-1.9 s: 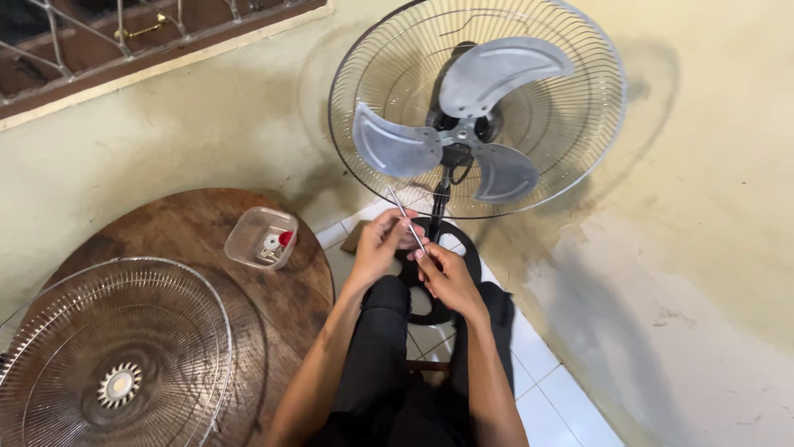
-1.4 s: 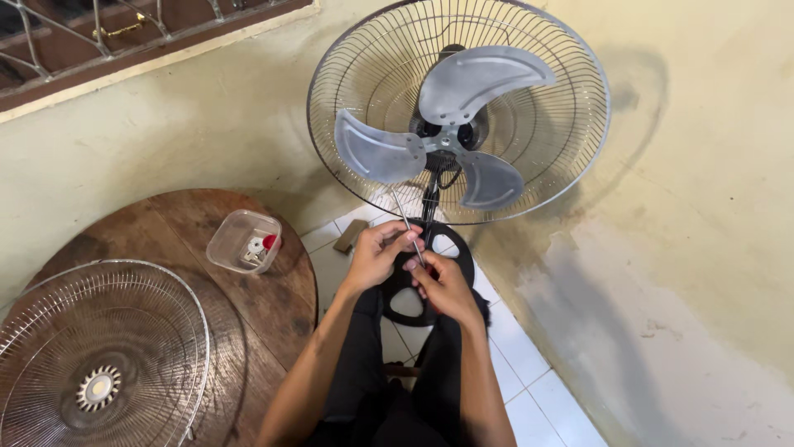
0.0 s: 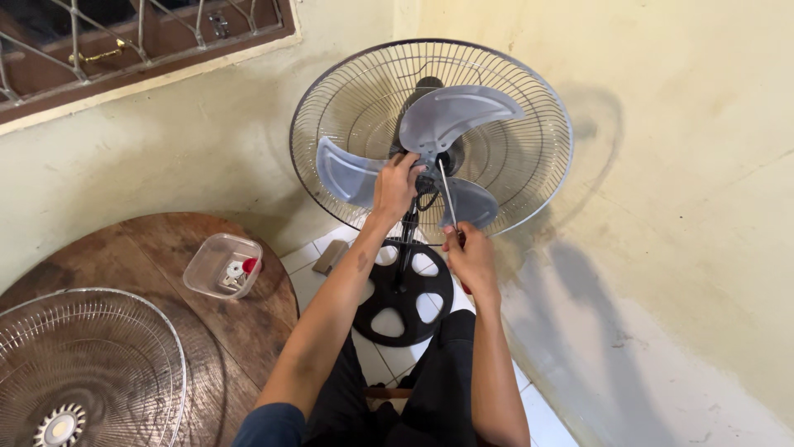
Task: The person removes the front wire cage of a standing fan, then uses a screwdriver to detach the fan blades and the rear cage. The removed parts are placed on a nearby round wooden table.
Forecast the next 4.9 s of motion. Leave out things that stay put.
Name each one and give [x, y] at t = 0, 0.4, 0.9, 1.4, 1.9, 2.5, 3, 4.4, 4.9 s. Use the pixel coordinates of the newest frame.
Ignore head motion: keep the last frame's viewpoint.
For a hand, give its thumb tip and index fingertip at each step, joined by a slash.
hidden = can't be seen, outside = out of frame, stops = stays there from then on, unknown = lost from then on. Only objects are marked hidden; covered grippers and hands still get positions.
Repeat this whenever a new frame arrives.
red-handled screwdriver: [454, 221] [451, 219] [387, 231] [154, 319] [76, 381] [92, 395] [94, 355] [376, 299] [382, 281]
three-blade metal fan propeller: [426, 161] [420, 176] [321, 243] [78, 368] [41, 433] [65, 436] [64, 423] stops
left hand: [423, 167]/[420, 158] [413, 179]/[408, 171] [317, 244]/[305, 236] [81, 367]/[71, 363] [28, 435]/[28, 437] [61, 437]/[54, 440] [48, 365]/[33, 348] [367, 264]/[374, 265] [378, 252]/[383, 250]
right hand: [447, 228]/[447, 237] [445, 229]/[447, 231] [365, 239]/[377, 229] [157, 326]/[167, 318] [86, 385]/[100, 370] [104, 397]/[113, 379] [94, 364]/[110, 364] [375, 296]/[365, 301] [381, 286]/[369, 289]

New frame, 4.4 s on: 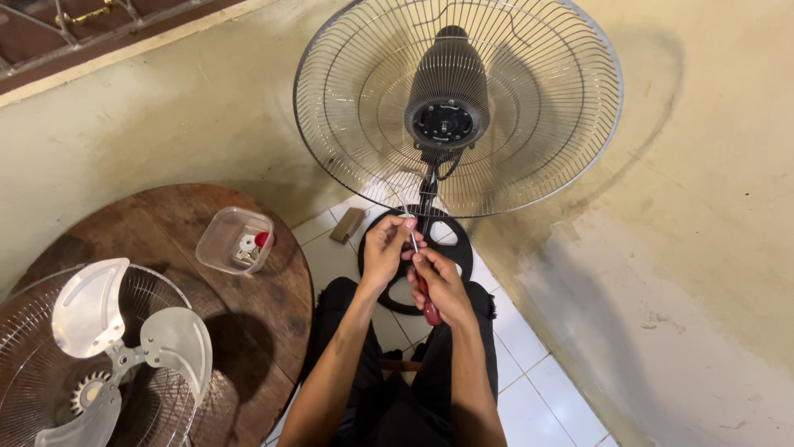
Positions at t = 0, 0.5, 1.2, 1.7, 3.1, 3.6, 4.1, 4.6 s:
red-handled screwdriver: [418, 258] [425, 240] [427, 235] [434, 230] [437, 271] stops
left hand: [411, 222]/[416, 223] [423, 210]/[426, 208] [423, 213]/[427, 212] [425, 204]/[419, 179] [415, 196]/[419, 163] [402, 184]/[392, 144] stops
right hand: [418, 255]/[407, 259] [425, 245]/[411, 248] [426, 245]/[413, 249] [432, 237]/[420, 242] [440, 269]/[428, 254] [442, 271]/[427, 254] stops

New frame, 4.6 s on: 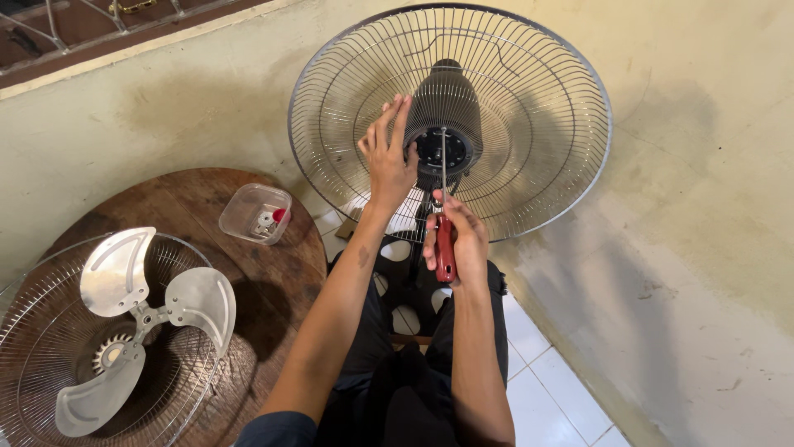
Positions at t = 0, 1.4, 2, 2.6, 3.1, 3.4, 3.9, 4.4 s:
red-handled screwdriver: [444, 209] [446, 202] [437, 209] [438, 202] [437, 202] [438, 203] [439, 204] [428, 202]
left hand: [412, 147]/[407, 101] [415, 146]/[411, 98] [439, 157]/[448, 166] [443, 161]/[444, 170] [441, 163]/[444, 167] [442, 163]/[444, 168] [440, 164]/[447, 165] [434, 162]/[443, 162]
right hand: [451, 205]/[433, 196] [441, 190]/[443, 193] [440, 193]/[431, 199] [436, 206]/[422, 209] [440, 207]/[421, 202] [448, 207]/[424, 202] [439, 206]/[440, 211] [432, 217]/[425, 216]

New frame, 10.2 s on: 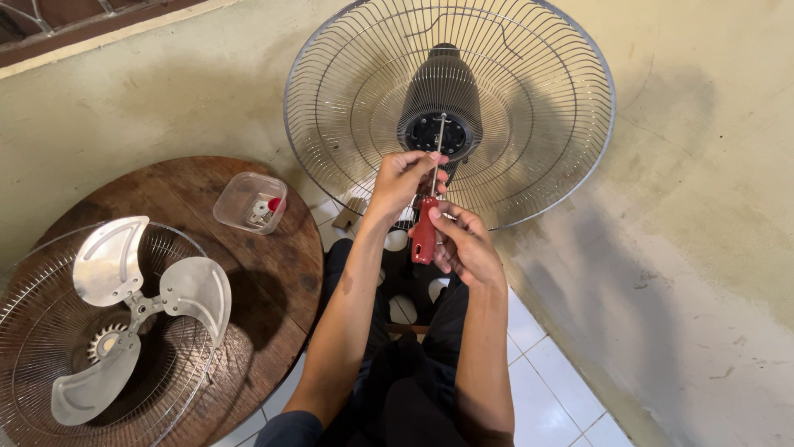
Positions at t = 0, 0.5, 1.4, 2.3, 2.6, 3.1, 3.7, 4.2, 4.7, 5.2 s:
red-handled screwdriver: [432, 194] [432, 192] [451, 199] [436, 199] [436, 199] [437, 205] [399, 228] [323, 252] [323, 240] [364, 228]
small metal screw: [443, 115] [443, 115] [442, 115] [443, 116] [442, 117] [432, 114] [348, 169] [265, 221] hidden hidden
left hand: [437, 153]/[446, 161] [435, 155]/[443, 160] [445, 131]/[436, 118] [443, 132]/[437, 116] [442, 133]/[437, 116] [428, 117]/[427, 120] [343, 173]/[352, 170] [266, 221]/[266, 219] [258, 223]/[253, 213] [314, 179]/[316, 176]
right hand: [438, 209]/[427, 209] [442, 211]/[418, 213] [451, 200]/[456, 205] [445, 201]/[426, 197] [441, 202]/[427, 199] [435, 214]/[431, 210] [407, 240]/[401, 238] [330, 257]/[327, 255] [326, 245]/[325, 244] [366, 234]/[367, 239]

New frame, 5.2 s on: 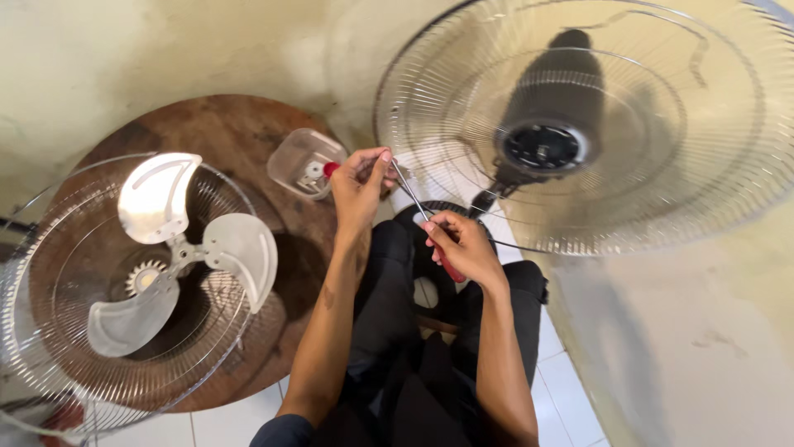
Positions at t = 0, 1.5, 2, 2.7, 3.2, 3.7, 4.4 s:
red-handled screwdriver: [427, 220] [502, 229] [504, 224] [502, 217] [486, 212] [500, 212] [500, 213]
left hand: [386, 155]/[388, 151] [513, 172]/[516, 149] [518, 181]/[523, 160] [514, 172]/[519, 153] [506, 167]/[511, 151] [520, 174]/[515, 176] [518, 175]/[516, 178]
right hand: [428, 227]/[426, 231] [493, 246]/[483, 236] [501, 239]/[486, 233] [501, 232]/[482, 224] [489, 237]/[469, 230] [504, 237]/[477, 235] [498, 238]/[478, 238]

